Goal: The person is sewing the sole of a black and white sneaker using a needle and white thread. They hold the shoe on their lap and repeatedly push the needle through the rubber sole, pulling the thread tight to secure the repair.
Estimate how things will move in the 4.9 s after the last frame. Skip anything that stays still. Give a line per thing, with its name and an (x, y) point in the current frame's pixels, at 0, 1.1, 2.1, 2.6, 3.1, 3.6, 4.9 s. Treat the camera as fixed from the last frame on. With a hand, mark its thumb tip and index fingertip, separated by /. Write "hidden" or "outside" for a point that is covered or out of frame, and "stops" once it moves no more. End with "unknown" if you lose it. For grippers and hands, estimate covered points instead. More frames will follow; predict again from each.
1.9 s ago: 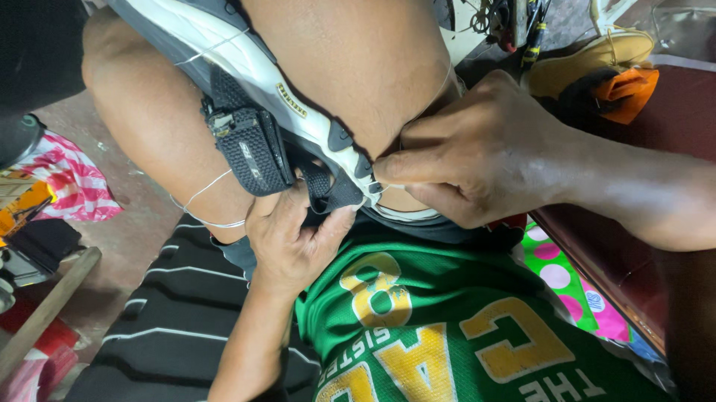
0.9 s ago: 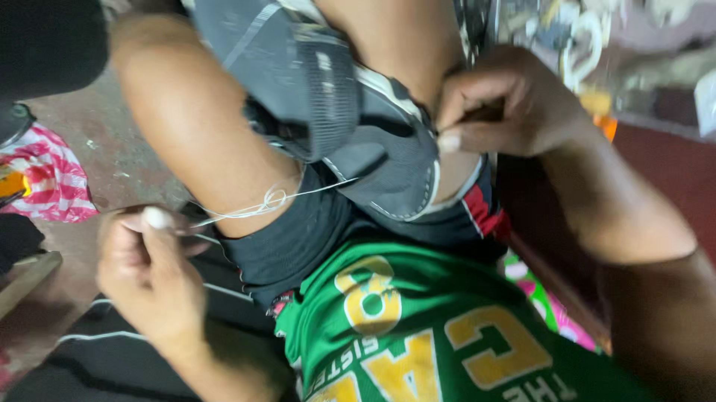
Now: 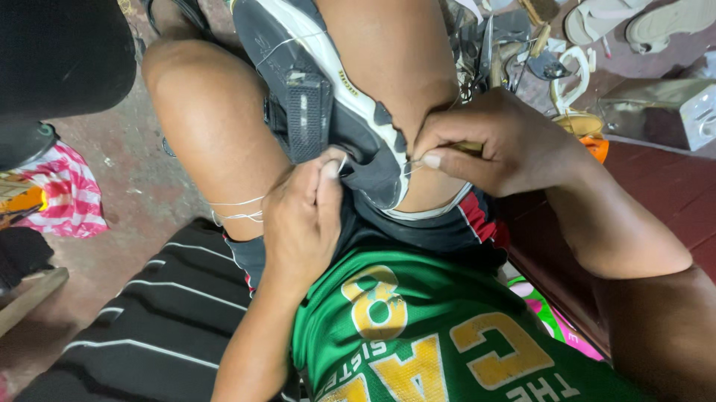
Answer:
white thread: (241, 209) (245, 194) (248, 191) (247, 193) (273, 206) (325, 202) (248, 211)
left hand: (331, 167)/(334, 162) (350, 192)/(324, 197) (351, 190)/(330, 193) (348, 184)/(323, 190) (227, 208)/(203, 201) (287, 200)/(303, 202) (356, 182)/(333, 198)
right hand: (431, 158)/(421, 155) (432, 174)/(415, 162) (426, 173)/(417, 171) (408, 174)/(411, 169) (429, 167)/(433, 157) (422, 163)/(424, 155) (409, 178)/(443, 153)

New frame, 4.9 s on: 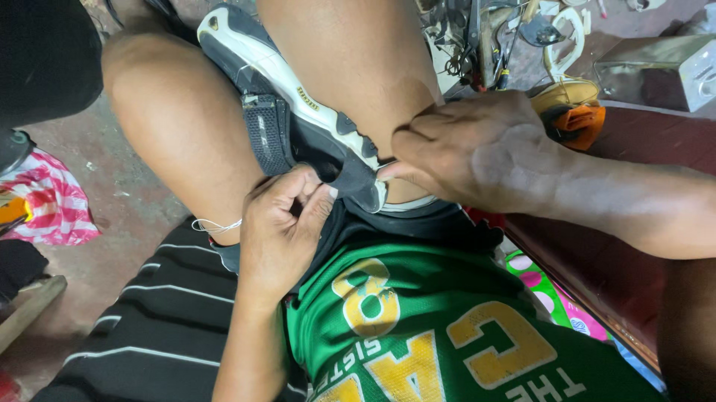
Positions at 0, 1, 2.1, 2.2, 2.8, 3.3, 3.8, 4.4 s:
black and white sandal: (296, 114) (292, 108) (279, 115) (280, 113) (293, 124) (287, 115) (300, 114) (298, 126)
white thread: (218, 226) (240, 216) (242, 217) (238, 218) (226, 220) (265, 203) (222, 207) (216, 223)
wooden-handled sewing awl: hidden (416, 181) hidden hidden (410, 191) (390, 172) (408, 164) hidden
left hand: (333, 187)/(309, 206) (352, 207)/(351, 202) (389, 218)/(318, 142) (387, 220)/(310, 143) (304, 217)/(285, 200) (172, 217)/(171, 264) (326, 193)/(305, 183) (316, 168)/(288, 211)
right hand: (388, 181)/(423, 152) (386, 254)/(382, 185) (502, 128)/(482, 112) (521, 120)/(498, 99) (378, 229)/(376, 159) (361, 199)/(347, 140) (378, 194)/(367, 127) (400, 234)/(400, 107)

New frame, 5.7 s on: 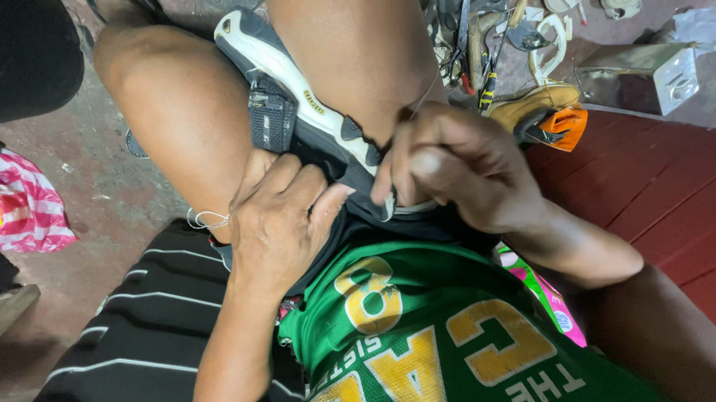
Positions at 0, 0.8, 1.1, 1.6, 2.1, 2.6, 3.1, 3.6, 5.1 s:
black and white sandal: (302, 112) (295, 125) (297, 124) (300, 117) (301, 115) (304, 116) (305, 115) (303, 116) (324, 150)
white thread: (209, 219) (338, 175) (386, 159) (216, 210) (216, 210) (216, 210) (216, 210) (216, 210) (223, 249)
left hand: (350, 189)/(320, 193) (292, 199)/(259, 204) (331, 214)/(297, 179) (350, 207)/(322, 179) (355, 203)/(326, 175) (356, 204)/(331, 168) (358, 207)/(336, 169) (359, 201)/(332, 166) (314, 193)/(313, 208)
right hand: (410, 163)/(416, 185) (379, 131)/(390, 158) (443, 127)/(414, 121) (414, 183)/(379, 171) (416, 193)/(379, 170) (416, 184)/(384, 170) (397, 187)/(387, 174) (382, 181)/(392, 171) (421, 158)/(416, 159)

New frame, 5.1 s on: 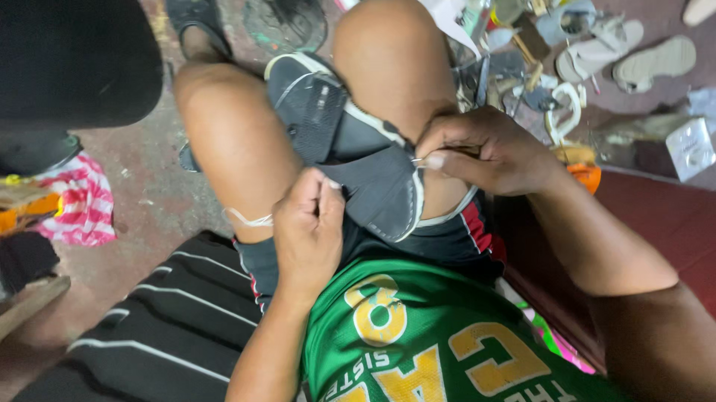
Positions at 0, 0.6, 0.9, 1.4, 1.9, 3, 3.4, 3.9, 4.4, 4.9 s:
black and white sandal: (347, 145) (334, 128) (331, 129) (333, 126) (334, 126) (329, 126) (322, 122) (319, 121) (312, 125) (314, 118)
white thread: (252, 220) (253, 205) (254, 206) (256, 197) (255, 194) (262, 187) (275, 186) (272, 189) (263, 198) (256, 190)
wooden-handled sewing awl: (453, 152) hidden hidden hidden hidden (424, 218) (457, 162) (399, 200) hidden hidden
left hand: (334, 185)/(332, 199) (355, 200)/(358, 184) (357, 202)/(359, 181) (358, 201)/(356, 190) (357, 191)/(350, 189) (355, 221)/(344, 184) (371, 203)/(359, 150) (397, 218)/(367, 136) (403, 218)/(348, 131) (359, 214)/(336, 160)
right hand: (430, 160)/(425, 161) (427, 171)/(409, 162) (438, 168)/(414, 164) (405, 180)/(415, 159) (423, 178)/(477, 160) (411, 234)/(415, 214) (434, 190)/(430, 174) (395, 207)/(395, 195) (465, 168)/(446, 155) (419, 203)/(394, 180)

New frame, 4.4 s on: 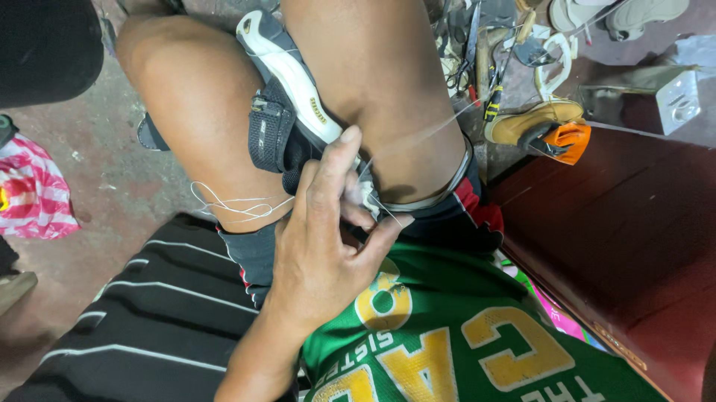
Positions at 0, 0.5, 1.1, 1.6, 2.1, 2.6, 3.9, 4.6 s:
black and white sandal: (300, 117) (303, 110) (334, 118) (331, 110) (329, 116) (316, 116) (301, 111) (419, 142)
white thread: (244, 207) (235, 200) (250, 203) (252, 189) (237, 195) (233, 190) (232, 204) (397, 163)
left hand: (406, 223)/(346, 128) (358, 222)/(333, 165) (321, 219)/(289, 244) (203, 221)/(189, 219) (340, 185)/(325, 189) (317, 182)/(314, 187) (362, 196)/(325, 211) (418, 180)/(398, 169)
right hand: (474, 163)/(454, 148) (424, 204)/(396, 179) (390, 199)/(392, 135) (389, 193)/(391, 133) (395, 206)/(401, 121) (373, 226)/(369, 136) (363, 145)/(382, 148) (330, 112)/(333, 114)

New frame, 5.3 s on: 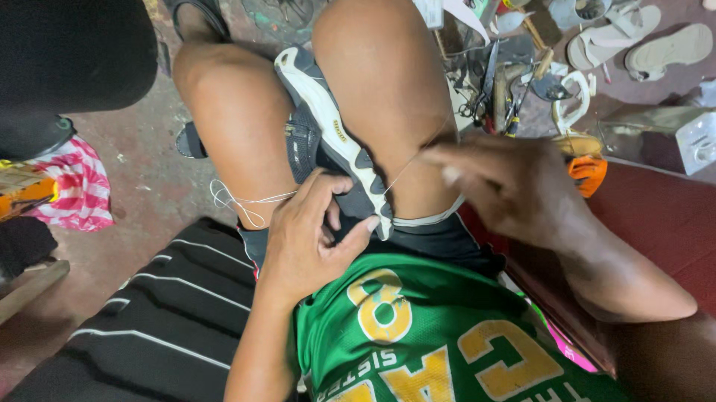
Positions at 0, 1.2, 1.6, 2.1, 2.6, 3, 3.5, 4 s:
black and white sandal: (330, 143) (335, 128) (338, 127) (333, 124) (347, 139) (360, 141) (378, 146) (344, 145)
white thread: (244, 202) (253, 199) (253, 199) (253, 199) (310, 199) (264, 213) (357, 213) (254, 220)
left hand: (377, 223)/(350, 189) (383, 208)/(360, 177) (384, 208)/(364, 169) (381, 204)/(365, 168) (355, 214)/(317, 193) (323, 215)/(307, 217) (348, 224)/(335, 218) (330, 200)/(341, 199)
right hand: (451, 168)/(428, 156) (435, 202)/(406, 186) (431, 194)/(406, 180) (410, 186)/(416, 179) (426, 177)/(429, 171) (451, 158)/(457, 153) (469, 146)/(473, 150) (433, 166)/(433, 167)

